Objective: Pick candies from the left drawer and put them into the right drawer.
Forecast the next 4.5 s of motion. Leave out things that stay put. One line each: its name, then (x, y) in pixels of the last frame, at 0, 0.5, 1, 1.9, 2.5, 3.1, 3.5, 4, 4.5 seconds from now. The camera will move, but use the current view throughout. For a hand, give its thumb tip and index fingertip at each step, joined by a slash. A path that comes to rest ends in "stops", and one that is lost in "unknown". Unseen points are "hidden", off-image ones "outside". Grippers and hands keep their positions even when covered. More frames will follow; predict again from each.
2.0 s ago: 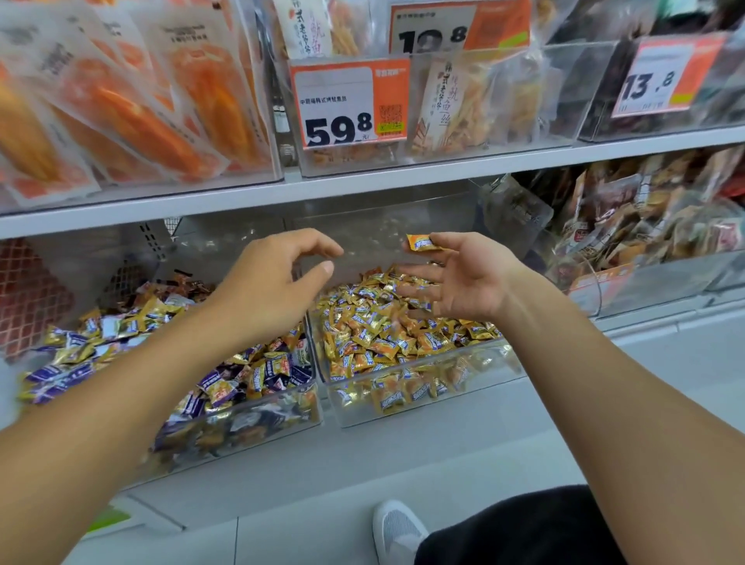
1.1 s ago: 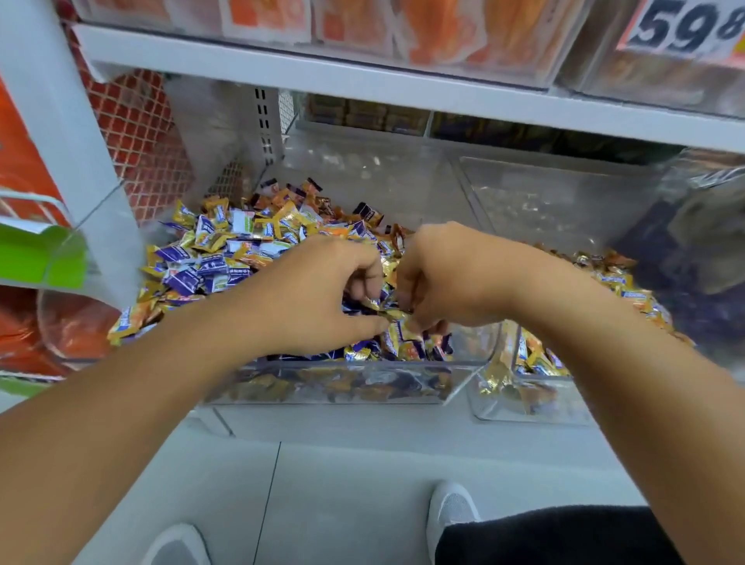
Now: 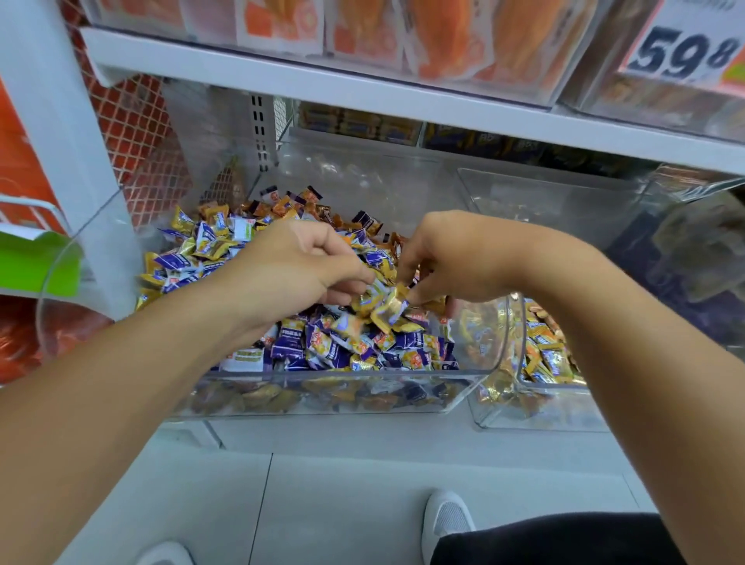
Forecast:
bunch of gold-wrapped candies: hidden hidden hidden (405, 307) (415, 235) (406, 251) (414, 256) (422, 262) (368, 348)
bunch of gold-wrapped candies: hidden hidden (330, 273) hidden hidden (292, 285) hidden hidden hidden
left hand: (373, 273)/(362, 272) (365, 302)/(365, 303) (343, 290)/(358, 276) (336, 250)/(353, 262) (393, 276)/(368, 288) (312, 272)/(301, 262) (378, 370)/(372, 339) (369, 344)/(363, 342) (328, 373)/(318, 365)
right hand: (406, 297)/(401, 290) (409, 299)/(398, 285) (356, 331)/(360, 306) (402, 326)/(378, 307) (405, 260)/(426, 277) (367, 220)/(365, 233) (418, 361)/(398, 349) (399, 289)/(412, 292) (358, 349)/(403, 342)

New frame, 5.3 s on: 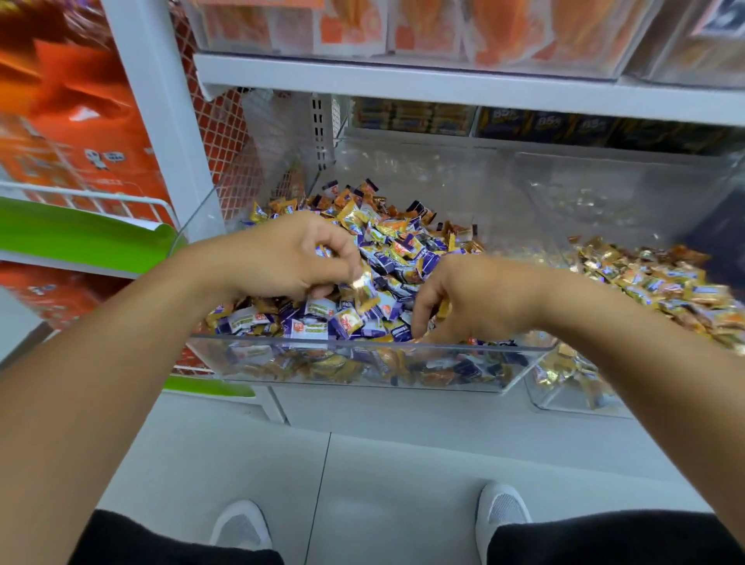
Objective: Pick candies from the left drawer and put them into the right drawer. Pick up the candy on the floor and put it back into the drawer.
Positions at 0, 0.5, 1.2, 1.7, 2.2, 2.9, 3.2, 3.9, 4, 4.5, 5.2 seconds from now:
bunch of gold-wrapped candies: (441, 310) (604, 240) (713, 261) hidden hidden hidden hidden hidden hidden hidden hidden
bunch of gold-wrapped candies: (355, 277) (461, 218) (613, 253) hidden hidden hidden hidden hidden hidden hidden hidden
left hand: (361, 273)/(352, 283) (448, 213)/(448, 203) (630, 198)/(652, 202) (450, 313)/(448, 287) (400, 284)/(402, 280) (383, 401)/(362, 397) outside outside (352, 534)/(368, 564) (359, 252)/(351, 245) (377, 278)/(381, 243)
right hand: (410, 348)/(416, 342) (570, 237)/(579, 247) (706, 235)/(689, 253) (574, 195)/(603, 210) (464, 258)/(468, 267) (410, 430)/(420, 429) outside outside outside (453, 276)/(446, 242) (390, 268)/(420, 275)

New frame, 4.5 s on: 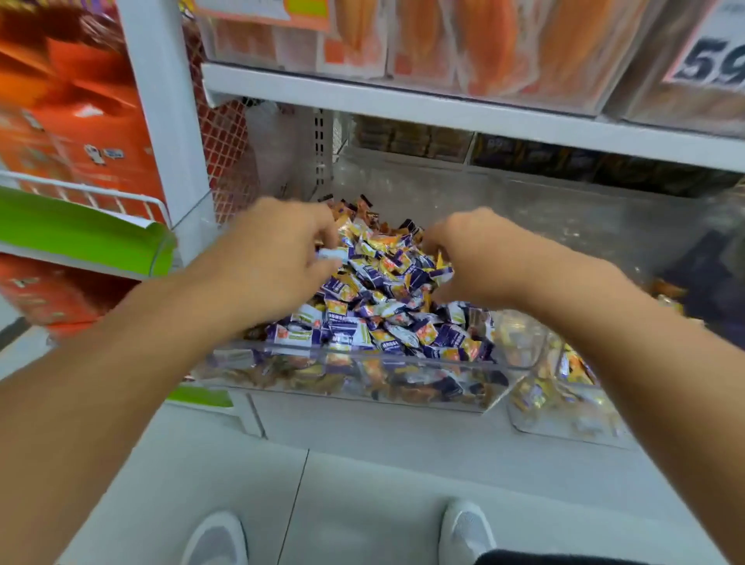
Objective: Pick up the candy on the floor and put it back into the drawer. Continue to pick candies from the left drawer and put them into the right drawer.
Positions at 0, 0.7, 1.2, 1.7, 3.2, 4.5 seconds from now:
bunch of gold-wrapped candies: hidden hidden (391, 228) hidden (430, 242) hidden
bunch of gold-wrapped candies: hidden hidden hidden (334, 224) (343, 254) (376, 253)
left hand: (346, 260)/(339, 253) (363, 288)/(369, 254) (380, 202)/(375, 227) (336, 220)/(353, 216) (364, 235)/(372, 245) (395, 253)/(388, 261)
right hand: (437, 290)/(433, 257) (376, 279)/(405, 288) (391, 236)/(392, 243) (407, 310)/(418, 291) (410, 254)/(407, 250) (414, 267)/(458, 270)

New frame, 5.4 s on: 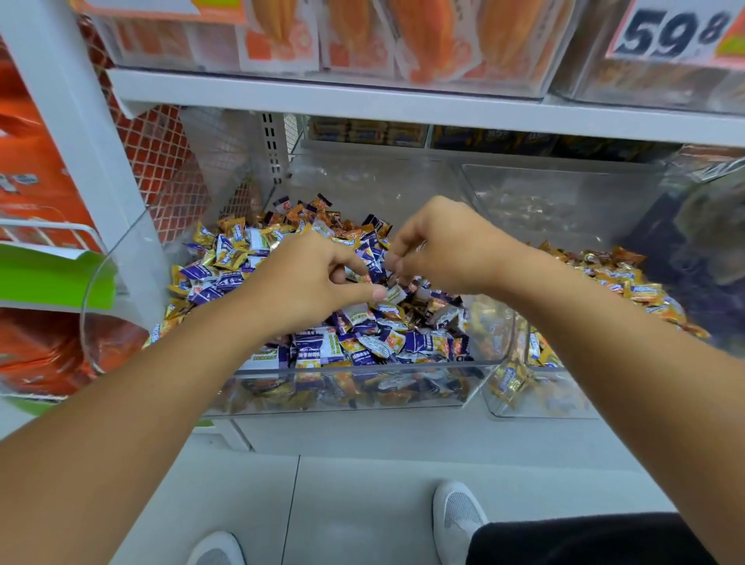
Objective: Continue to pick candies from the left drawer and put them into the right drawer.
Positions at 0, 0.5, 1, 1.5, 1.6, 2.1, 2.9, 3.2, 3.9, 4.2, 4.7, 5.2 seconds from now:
bunch of gold-wrapped candies: hidden hidden hidden (399, 244) (391, 262) (401, 277) (602, 269) (597, 255) hidden hidden hidden hidden
bunch of gold-wrapped candies: hidden hidden hidden (308, 276) (310, 283) (313, 269) (550, 211) hidden hidden hidden hidden hidden
left hand: (386, 292)/(373, 280) (377, 304)/(367, 283) (332, 254)/(312, 268) (325, 259)/(310, 254) (333, 256)/(323, 254) (343, 287)/(348, 263) (538, 234)/(574, 206) (560, 242)/(608, 209) (298, 320)/(299, 254) (302, 319)/(293, 300) (292, 263)/(289, 220) (300, 241)/(295, 245)
right hand: (401, 267)/(394, 272) (379, 315)/(394, 316) (389, 313)/(391, 302) (379, 242)/(393, 249) (366, 263)/(379, 269) (399, 296)/(394, 300) (596, 253)/(579, 257) (614, 255)/(594, 257) (362, 315)/(311, 285) (399, 300)/(399, 308) (351, 251)/(354, 240) (336, 247)/(354, 244)

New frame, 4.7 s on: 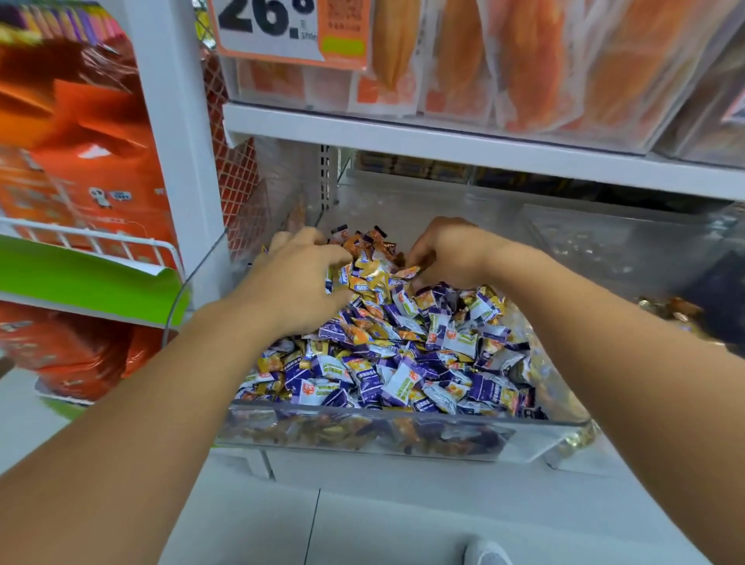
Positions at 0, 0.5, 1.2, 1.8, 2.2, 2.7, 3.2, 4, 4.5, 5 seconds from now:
bunch of gold-wrapped candies: hidden (351, 266) (331, 254) (312, 241) (329, 254) (340, 255) (351, 255) (428, 311) (621, 293) hidden
bunch of gold-wrapped candies: hidden hidden hidden (383, 263) (393, 250) hidden hidden (610, 284) (691, 321) (690, 325)
left hand: (353, 292)/(351, 250) (362, 271)/(355, 275) (373, 291)/(351, 284) (321, 225)/(324, 229) (323, 205)/(350, 230) (382, 299)/(387, 269) (358, 250)/(354, 253) (527, 273)/(515, 271) (663, 271)/(662, 278) (662, 277)/(686, 287)
right hand: (410, 285)/(411, 274) (396, 280)/(412, 278) (412, 303)/(397, 297) (372, 263)/(398, 292) (384, 255)/(387, 269) (394, 259)/(409, 276) (411, 304)/(414, 301) (581, 273)/(550, 296) (690, 295)/(686, 308) (690, 293)/(663, 301)

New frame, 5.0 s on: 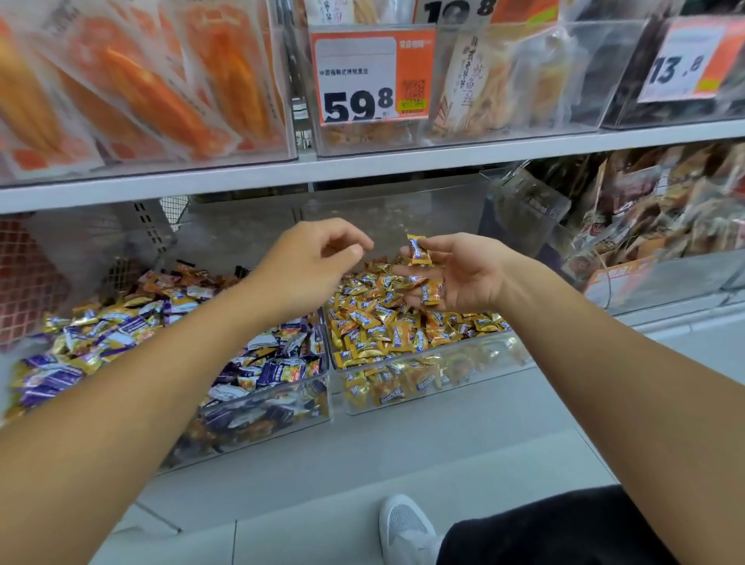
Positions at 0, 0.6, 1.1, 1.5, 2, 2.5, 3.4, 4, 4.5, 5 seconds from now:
bunch of gold-wrapped candies: hidden hidden hidden hidden (205, 295) (196, 284) (179, 265) (220, 293) (198, 299) (175, 305)
bunch of gold-wrapped candies: hidden hidden (175, 336) (158, 332) (160, 321) (141, 317) (99, 309) (129, 303) (159, 314) (130, 317)
left hand: (357, 245)/(377, 247) (192, 360)/(184, 320) (176, 339)/(182, 326) (166, 339)/(173, 323) (158, 330)/(173, 310) (174, 350)/(148, 358) (153, 299)/(152, 299) (133, 301)/(153, 299) (169, 325)/(166, 294) (158, 325)/(148, 314)
right hand: (416, 246)/(401, 258) (250, 310)/(225, 298) (277, 310)/(272, 300) (238, 340)/(244, 331) (195, 287)/(178, 287) (209, 347)/(219, 333) (174, 291)/(192, 293) (205, 311)/(225, 318) (263, 324)/(264, 319) (174, 323)/(153, 300)

